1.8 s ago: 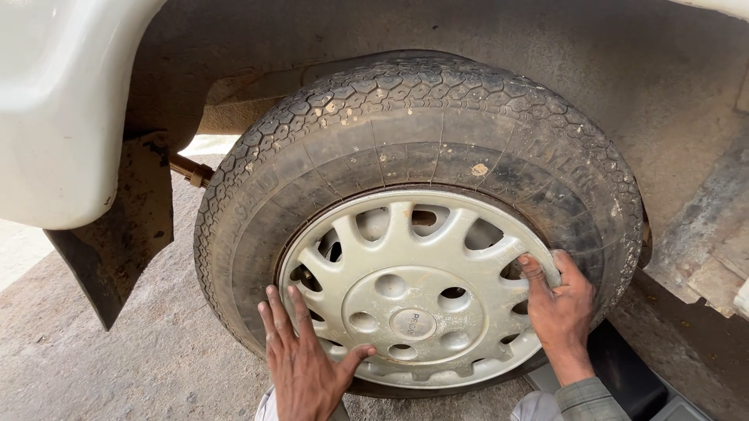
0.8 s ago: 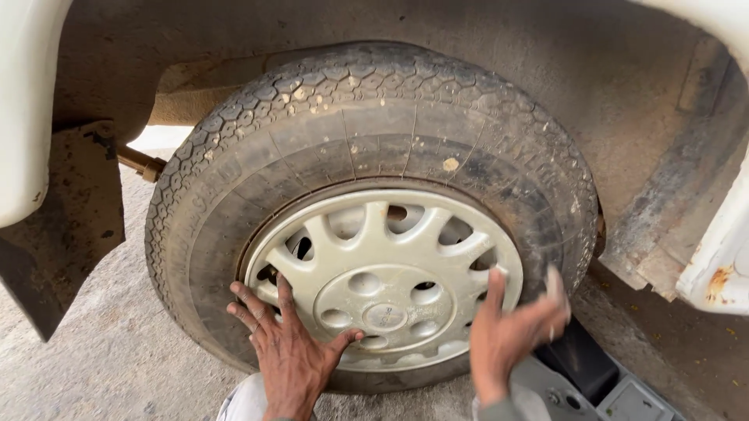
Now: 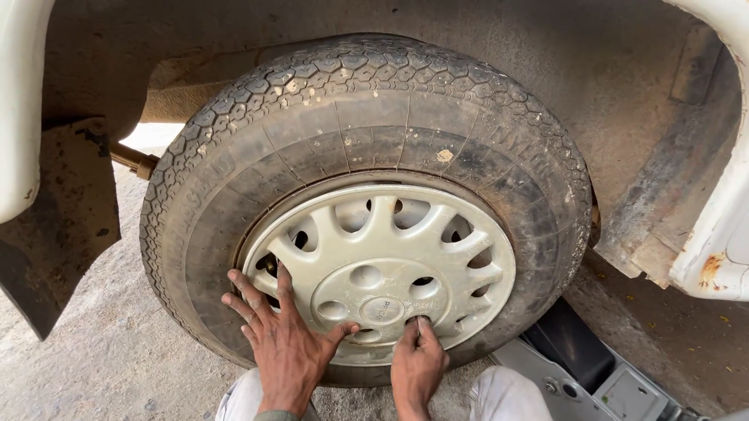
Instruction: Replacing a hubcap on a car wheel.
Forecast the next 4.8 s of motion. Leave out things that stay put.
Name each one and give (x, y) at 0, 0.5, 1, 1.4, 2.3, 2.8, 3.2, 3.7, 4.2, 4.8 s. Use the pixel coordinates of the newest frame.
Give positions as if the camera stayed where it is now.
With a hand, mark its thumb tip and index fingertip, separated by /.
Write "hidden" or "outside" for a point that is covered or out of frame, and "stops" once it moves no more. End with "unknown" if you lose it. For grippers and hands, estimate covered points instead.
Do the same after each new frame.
silver plastic hubcap: (380, 283) (377, 282) (378, 283) (382, 282) (385, 279) (385, 274) (385, 272) (387, 270) (387, 267) (387, 276)
right hand: (413, 322)/(414, 318) (410, 323)/(403, 327) (407, 325)/(400, 335) (409, 317)/(404, 327) (414, 316)/(407, 328) (419, 310)/(409, 322) (422, 303)/(410, 315) (425, 302)/(412, 313) (424, 301)/(411, 310) (424, 307)/(411, 319)

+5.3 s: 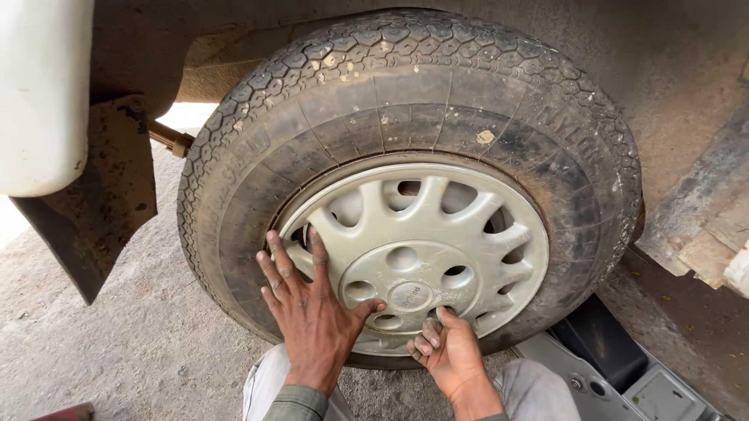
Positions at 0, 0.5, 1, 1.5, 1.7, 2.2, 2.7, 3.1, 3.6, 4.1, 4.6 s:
silver plastic hubcap: (411, 268) (412, 266) (435, 306) (413, 276) (415, 275) (415, 278) (416, 275) (430, 276) (428, 276) (422, 274) (422, 273)
left hand: (388, 307)/(310, 224) (387, 289)/(320, 248) (390, 325)/(324, 302) (389, 290)/(331, 237) (389, 288)/(329, 239) (388, 292)/(331, 243) (392, 293)/(311, 220) (380, 289)/(262, 242) (375, 289)/(259, 249) (374, 288)/(268, 245) (371, 289)/(272, 243)
right hand: (440, 306)/(435, 316) (442, 304)/(437, 320) (447, 317)/(432, 304) (443, 315)/(425, 328) (442, 314)/(428, 320) stops

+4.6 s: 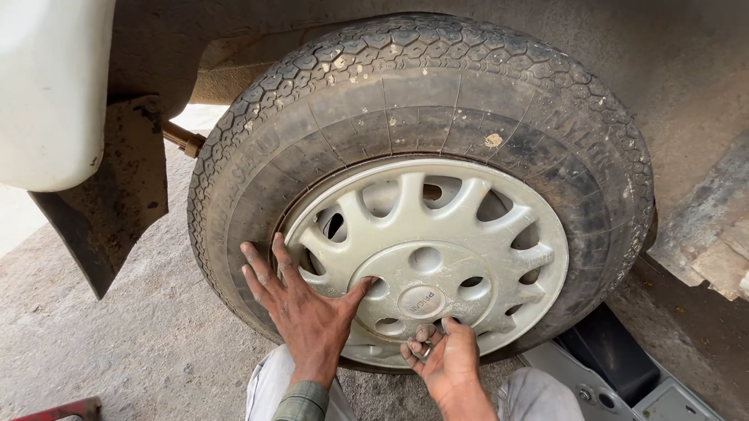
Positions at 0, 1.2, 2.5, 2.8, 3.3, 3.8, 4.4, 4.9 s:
left hand: (372, 285)/(276, 236) (368, 276)/(279, 222) (376, 277)/(284, 227) (368, 273)/(277, 229) (368, 280)/(270, 241) (362, 296)/(304, 251) (372, 287)/(325, 221) (310, 274)/(302, 280)
right hand: (445, 319)/(429, 323) (431, 323)/(425, 323) (451, 315)/(440, 326) (468, 324)/(512, 325) (463, 301)/(518, 301) (466, 299)/(517, 297) stops

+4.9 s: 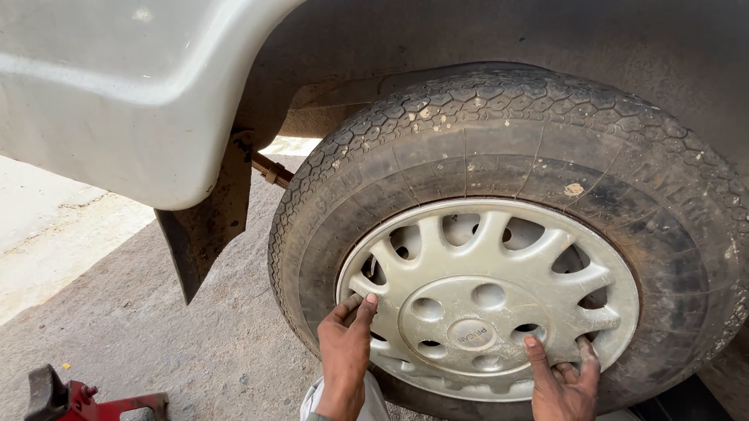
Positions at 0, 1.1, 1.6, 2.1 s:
left hand: (372, 299)/(361, 304) (382, 302)/(378, 302) stops

